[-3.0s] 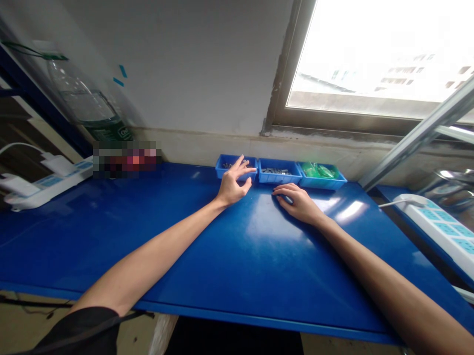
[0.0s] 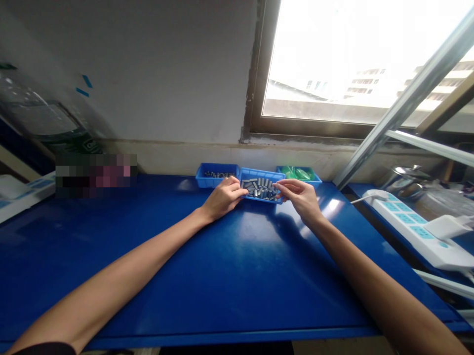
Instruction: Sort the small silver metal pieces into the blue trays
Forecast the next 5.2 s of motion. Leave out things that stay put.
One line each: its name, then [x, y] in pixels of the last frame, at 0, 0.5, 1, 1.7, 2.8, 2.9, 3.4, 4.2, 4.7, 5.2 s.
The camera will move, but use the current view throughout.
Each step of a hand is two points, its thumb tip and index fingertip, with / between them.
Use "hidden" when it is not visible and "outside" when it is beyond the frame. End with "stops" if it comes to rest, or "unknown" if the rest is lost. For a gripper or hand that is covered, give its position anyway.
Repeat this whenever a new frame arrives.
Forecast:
bunch of silver metal cylinders: [261, 189] [260, 183] [257, 178] stops
left hand: [243, 196]/[247, 195] [244, 188]/[247, 191] [244, 185]/[244, 172] [225, 185]/[227, 174] [234, 203]/[226, 213] [235, 203]/[226, 213] [235, 203]/[224, 213] stops
right hand: [277, 186]/[277, 185] [276, 184]/[278, 186] [266, 193]/[269, 189] [248, 183]/[249, 181] [251, 200]/[263, 211] stops

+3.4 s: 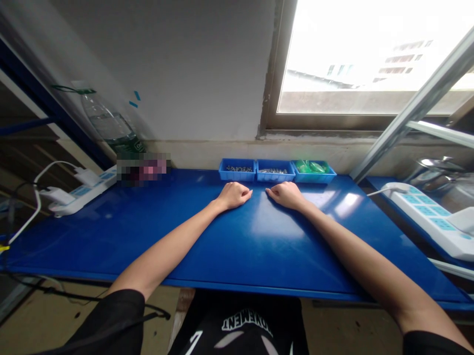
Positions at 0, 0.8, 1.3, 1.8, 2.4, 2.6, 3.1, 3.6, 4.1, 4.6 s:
bunch of silver metal cylinders: [273, 171] [273, 171] [273, 171] [273, 171] [273, 171] [273, 171] [275, 170] [275, 174] [276, 176] [277, 180]
left hand: [252, 192]/[243, 201] [251, 192]/[242, 201] [251, 192]/[241, 200] [251, 193]/[241, 200] [251, 192]/[241, 200] [251, 192]/[243, 198] [260, 178]/[269, 175] [263, 184]/[264, 186] [284, 197]/[286, 192] [284, 194]/[283, 192]
right hand: [267, 190]/[277, 199] [269, 190]/[278, 201] [269, 191]/[278, 200] [269, 191]/[278, 200] [278, 181]/[278, 177] [283, 180]/[282, 171] [285, 180]/[282, 178] [286, 184]/[285, 183] [294, 179]/[292, 160] [292, 180]/[288, 163]

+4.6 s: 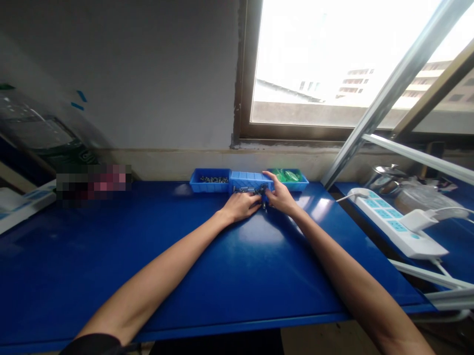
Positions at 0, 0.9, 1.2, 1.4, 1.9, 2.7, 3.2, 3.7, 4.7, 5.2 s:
bunch of silver metal cylinders: [253, 192] [259, 211] [259, 211] [259, 211] [259, 211] [261, 212] [258, 215] [256, 214] [251, 214] [251, 214]
left hand: [260, 207]/[260, 204] [263, 210]/[261, 193] [262, 209]/[260, 196] [262, 212]/[261, 201] [247, 205]/[247, 198] [261, 208]/[259, 198] [259, 197]/[262, 198] [241, 198]/[242, 187] stops
right hand: [268, 191]/[264, 173] [268, 197]/[264, 181] [267, 195]/[267, 179] [267, 194]/[268, 178] [268, 177]/[267, 166] [271, 194]/[277, 201] [264, 196]/[263, 200] unknown

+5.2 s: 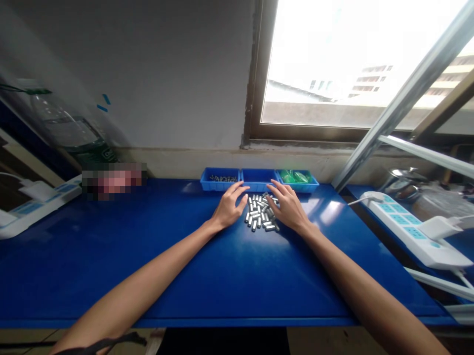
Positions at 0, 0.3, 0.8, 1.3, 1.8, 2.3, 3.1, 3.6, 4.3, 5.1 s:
blue plastic tray: [221, 179] [221, 179] [216, 172] [213, 183] [220, 187] [230, 188] [239, 184] [236, 180] [213, 175] [219, 180]
bunch of small metal nuts: [223, 178] [223, 178] [216, 172] [221, 186] [229, 197] [234, 202] [242, 210] stops
left hand: [247, 197]/[250, 189] [231, 193]/[236, 191] [221, 178]/[228, 186] [218, 178]/[222, 178] [230, 186]/[227, 186] [245, 197]/[236, 184] [254, 199]/[246, 181] [248, 199]/[237, 169] [220, 172]/[219, 171] [224, 186]/[224, 185]
right hand: [268, 197]/[265, 186] [247, 189]/[241, 180] [231, 182]/[228, 184] [244, 210]/[241, 204] [246, 215]/[243, 215] [248, 208]/[242, 201] [247, 208]/[245, 208] [247, 208]/[244, 206] [228, 195]/[227, 189] [234, 188]/[231, 184]

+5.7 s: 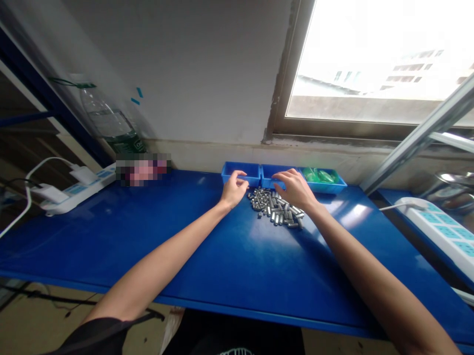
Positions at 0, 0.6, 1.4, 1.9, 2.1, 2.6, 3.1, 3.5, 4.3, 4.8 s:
blue plastic tray: [323, 180] [323, 180] [323, 182] [313, 179] [307, 177] [271, 182] [273, 183] [279, 181] [264, 186] [253, 171]
bunch of green plastic packets: [321, 177] [321, 177] [322, 176] [321, 172] [320, 167] [274, 178] [286, 186] [290, 203] [274, 209] [282, 208]
left hand: [248, 183]/[247, 176] [264, 189]/[267, 187] [276, 194]/[280, 179] [289, 197]/[284, 177] [304, 198]/[292, 173] [273, 182]/[271, 168] [282, 183]/[267, 172] [293, 189]/[271, 168] [283, 190]/[263, 163] [262, 161]/[257, 156]
right hand: [276, 184]/[270, 178] [307, 179]/[306, 177] [313, 188]/[309, 185] unknown

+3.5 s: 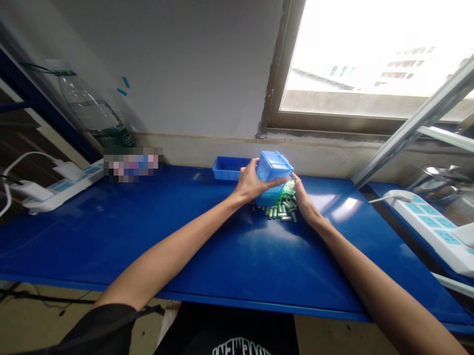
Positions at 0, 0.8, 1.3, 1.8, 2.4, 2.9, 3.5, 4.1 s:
blue plastic tray: [273, 175] [258, 180] [246, 165] [302, 151] [313, 174] stops
bunch of green plastic packets: [281, 195] [266, 202] [274, 201] [274, 201] [274, 201] [265, 196] stops
left hand: [286, 183]/[265, 163] [276, 184]/[257, 158] [255, 154]/[251, 150] [301, 178]/[287, 146] [275, 211]/[283, 192] [261, 190]/[263, 183] [252, 185]/[254, 183] [250, 185]/[251, 187]
right hand: [296, 182]/[287, 171] [276, 193]/[276, 179] [280, 191]/[279, 177] [305, 176]/[308, 163] [304, 183]/[308, 171] [270, 204]/[268, 184] [272, 203]/[269, 185] [275, 200]/[269, 184]

